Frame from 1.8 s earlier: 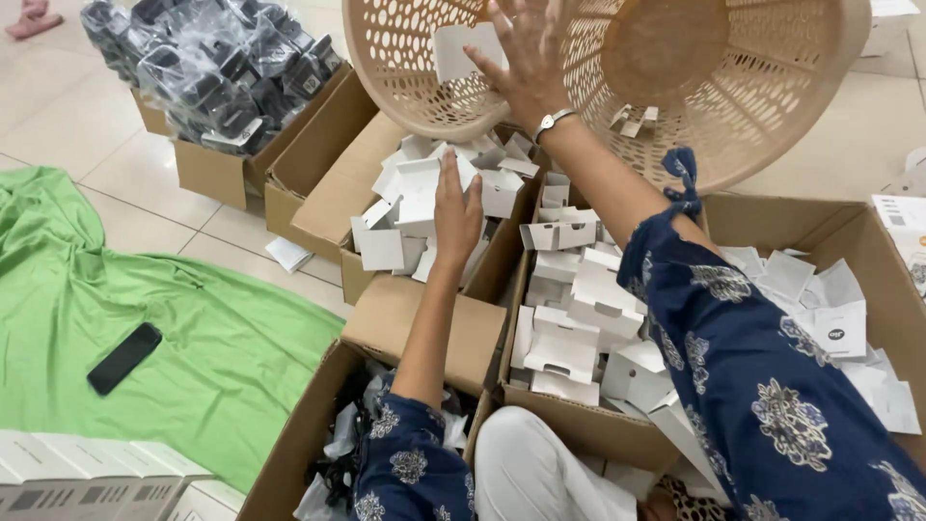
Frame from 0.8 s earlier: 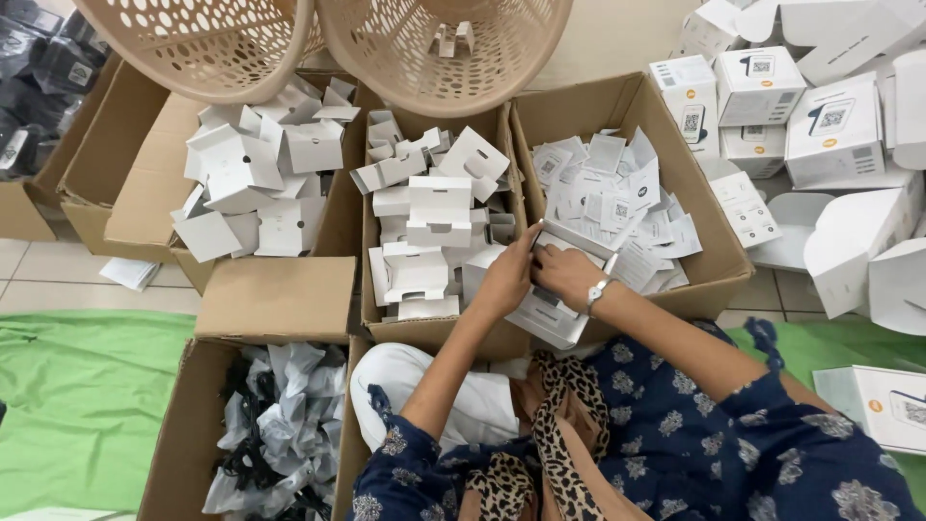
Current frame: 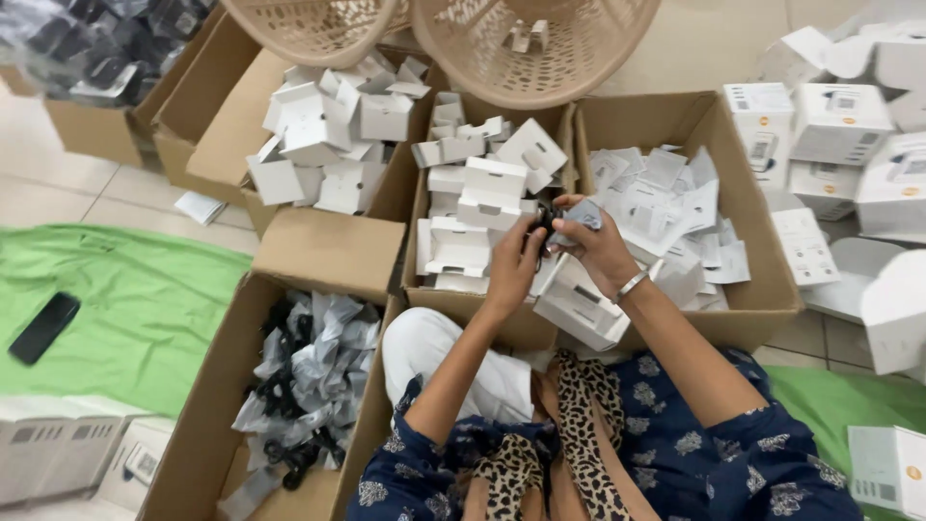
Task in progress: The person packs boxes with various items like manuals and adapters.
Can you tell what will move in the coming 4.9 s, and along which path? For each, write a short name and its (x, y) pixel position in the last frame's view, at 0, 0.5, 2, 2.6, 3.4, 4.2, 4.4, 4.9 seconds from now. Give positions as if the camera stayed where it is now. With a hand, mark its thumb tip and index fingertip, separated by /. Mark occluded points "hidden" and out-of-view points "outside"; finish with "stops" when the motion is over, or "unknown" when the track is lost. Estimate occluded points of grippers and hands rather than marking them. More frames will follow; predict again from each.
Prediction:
white product box: (586, 301) (586, 301) (586, 301) (586, 301) (596, 273) (603, 278) (605, 274) (608, 261)
coiled black cable: (544, 224) (310, 314) hidden hidden hidden hidden hidden hidden
plastic-wrapped adapter: (577, 221) (338, 308) hidden hidden hidden hidden hidden hidden
white cardboard inner tray: (582, 304) (582, 304) (569, 189) (527, 8) stops
white paper manual: hidden hidden (586, 283) (586, 283) (566, 294) (563, 298) (581, 287) hidden
left hand: (539, 231)/(539, 219) (314, 312)/(303, 307) (557, 219)/(556, 193) (574, 114)/(557, 96) (591, 207)/(588, 213) (583, 212)/(587, 201) (571, 216)/(572, 190) (559, 220)/(551, 181)
right hand: (557, 227)/(557, 209) (344, 319)/(348, 292) (586, 223)/(574, 194) (625, 90)/(642, 52) (584, 319)/(577, 245) (579, 309)/(566, 296) (589, 288)/(583, 277) (699, 203)/(720, 181)

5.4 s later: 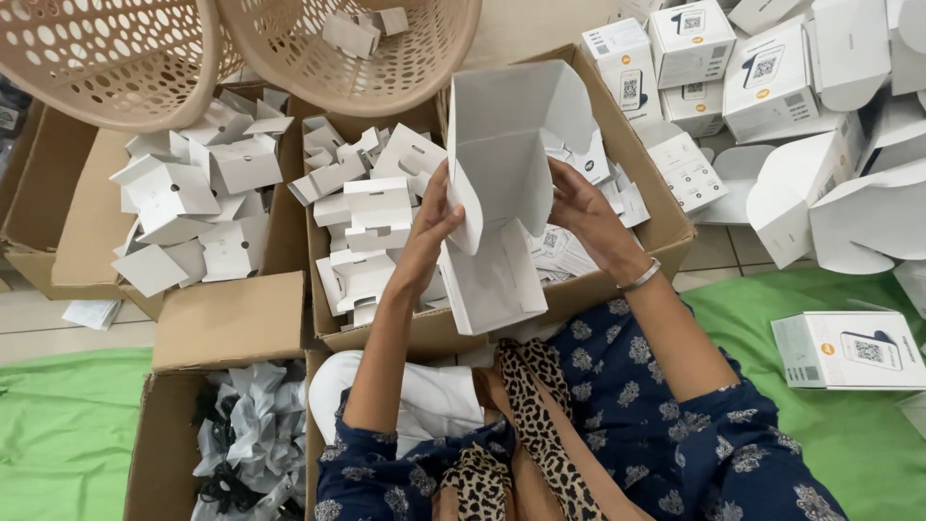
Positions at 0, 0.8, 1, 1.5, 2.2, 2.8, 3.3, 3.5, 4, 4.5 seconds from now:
white product box: (495, 268) (477, 278) (484, 274) (634, 266) outside hidden hidden hidden hidden hidden
left hand: (463, 206)/(445, 163) (460, 255)/(411, 247) (464, 250)/(426, 243) (609, 233)/(565, 207) (802, 265)/(775, 221) (504, 248)/(483, 227) (254, 357)/(234, 349) (187, 431)/(159, 434) outside outside
right hand: (547, 201)/(538, 160) (517, 260)/(512, 244) (526, 258)/(516, 242) (675, 274)/(660, 249) outside (530, 268)/(523, 230) (288, 375)/(278, 345) (220, 439)/(205, 411) outside outside

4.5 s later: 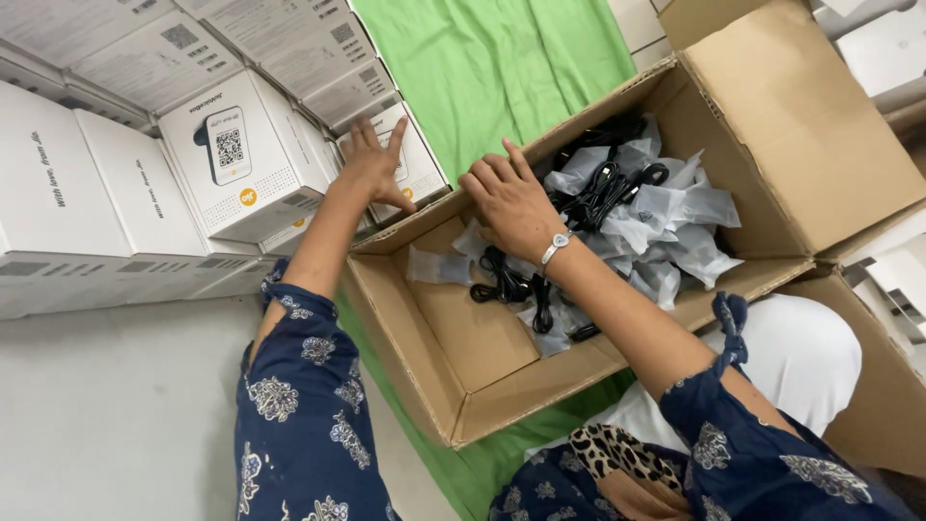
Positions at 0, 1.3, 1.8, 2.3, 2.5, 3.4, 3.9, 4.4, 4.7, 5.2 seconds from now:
white product box: (394, 162) (487, 119) (526, 57) outside outside outside outside outside outside outside
left hand: (410, 214)/(399, 113) (483, 69)/(478, 43) (504, 113)/(499, 40) (587, 32)/outside (831, 14)/outside outside outside outside outside outside
right hand: (482, 232)/(464, 180) (489, 238)/(481, 182) (496, 197)/(478, 145) (478, 201)/(470, 138) (686, 225)/(667, 186) outside outside outside outside outside

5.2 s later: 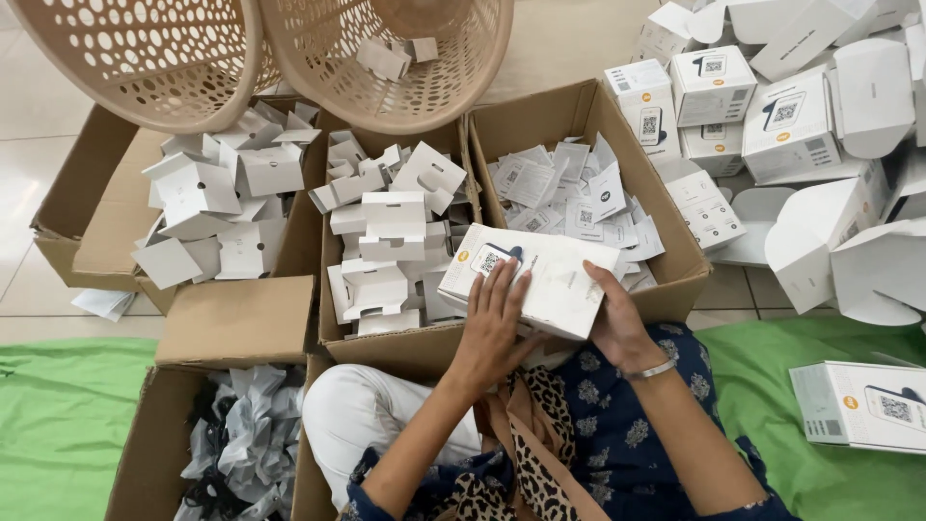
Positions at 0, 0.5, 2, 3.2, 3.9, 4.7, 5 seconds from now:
white product box: (524, 281) (511, 279) (508, 289) (377, 331) (317, 341) (467, 316) (466, 317)
white cardboard cover insert: hidden hidden (504, 299) (419, 233) (142, 68) hidden hidden
black cable and wrapped adapter: hidden hidden hidden (370, 327) (305, 337) (450, 331) (449, 324)
white cardboard inner tray: hidden hidden hidden (388, 356) (318, 359) (442, 308) (443, 306)
left hand: (552, 345)/(528, 272) (500, 297)/(504, 261) (474, 249)/(470, 255) (283, 306)/(298, 292) (227, 331)/(238, 318) (392, 286)/(410, 295) (393, 285)/(412, 289)
right hand: (595, 267)/(563, 264) (543, 279)/(524, 261) (526, 319)/(511, 266) (431, 289)/(440, 208) (199, 125)/(181, 71) (449, 348)/(442, 296) (444, 335)/(449, 301)

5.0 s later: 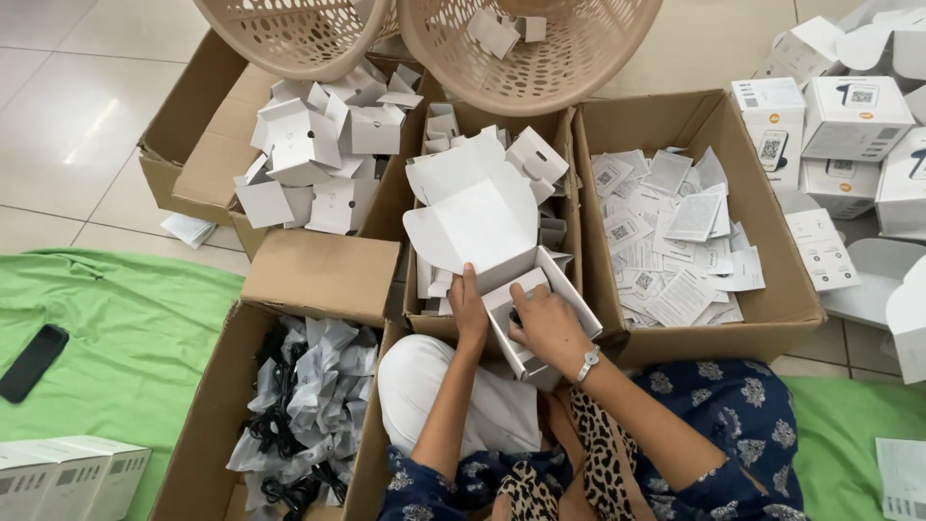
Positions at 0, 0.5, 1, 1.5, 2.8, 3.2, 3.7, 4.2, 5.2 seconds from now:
white product box: (532, 311) (536, 311) (735, 100) (603, 267) (542, 315) (550, 323) (670, 352) (874, 386) (675, 279)
black cable and wrapped adapter: (518, 317) (540, 306) (777, 70) (578, 209) hidden hidden hidden hidden hidden
white cardboard inner tray: (514, 297) (543, 336) (734, 125) (592, 261) (551, 227) (569, 14) stops
white paper manual: hidden hidden hidden hidden (546, 321) (553, 334) (664, 382) (848, 396) (684, 309)
left hand: (467, 266)/(481, 273) (478, 261)/(493, 269) outside (536, 192)/(543, 203) (481, 251)/(493, 254) (489, 260)/(505, 268) (637, 269)/(628, 294) (896, 276)/(862, 293) (619, 207)/(623, 230)
right hand: (511, 326)/(521, 293) (540, 293)/(529, 278) (799, 37)/(800, 4) (586, 173)/(563, 178) (570, 208)/(560, 211) (549, 298)/(547, 266) (656, 424)/(663, 324) (802, 415)/(852, 346) (679, 314)/(676, 299)

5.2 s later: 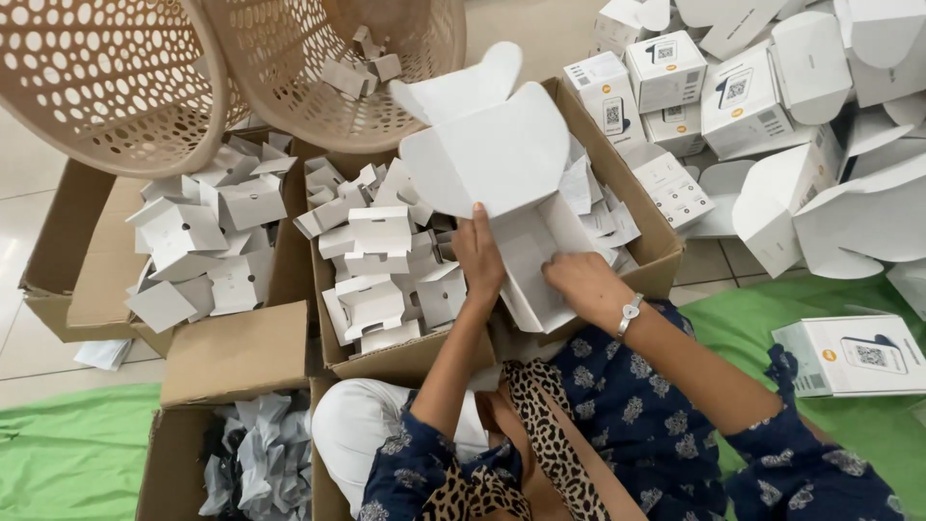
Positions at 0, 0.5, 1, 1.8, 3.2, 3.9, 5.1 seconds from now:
white product box: (543, 258) (525, 288) (490, 266) (472, 250) (579, 294) outside hidden
left hand: (471, 208)/(487, 227) (475, 229)/(477, 256) (415, 231)/(431, 247) (405, 220)/(426, 221) (546, 272)/(518, 259) (810, 211)/(773, 188) outside
right hand: (555, 288)/(549, 276) (525, 345)/(535, 336) (552, 274)/(551, 261) (509, 243)/(511, 177) (620, 293)/(617, 252) outside outside/(192, 520)

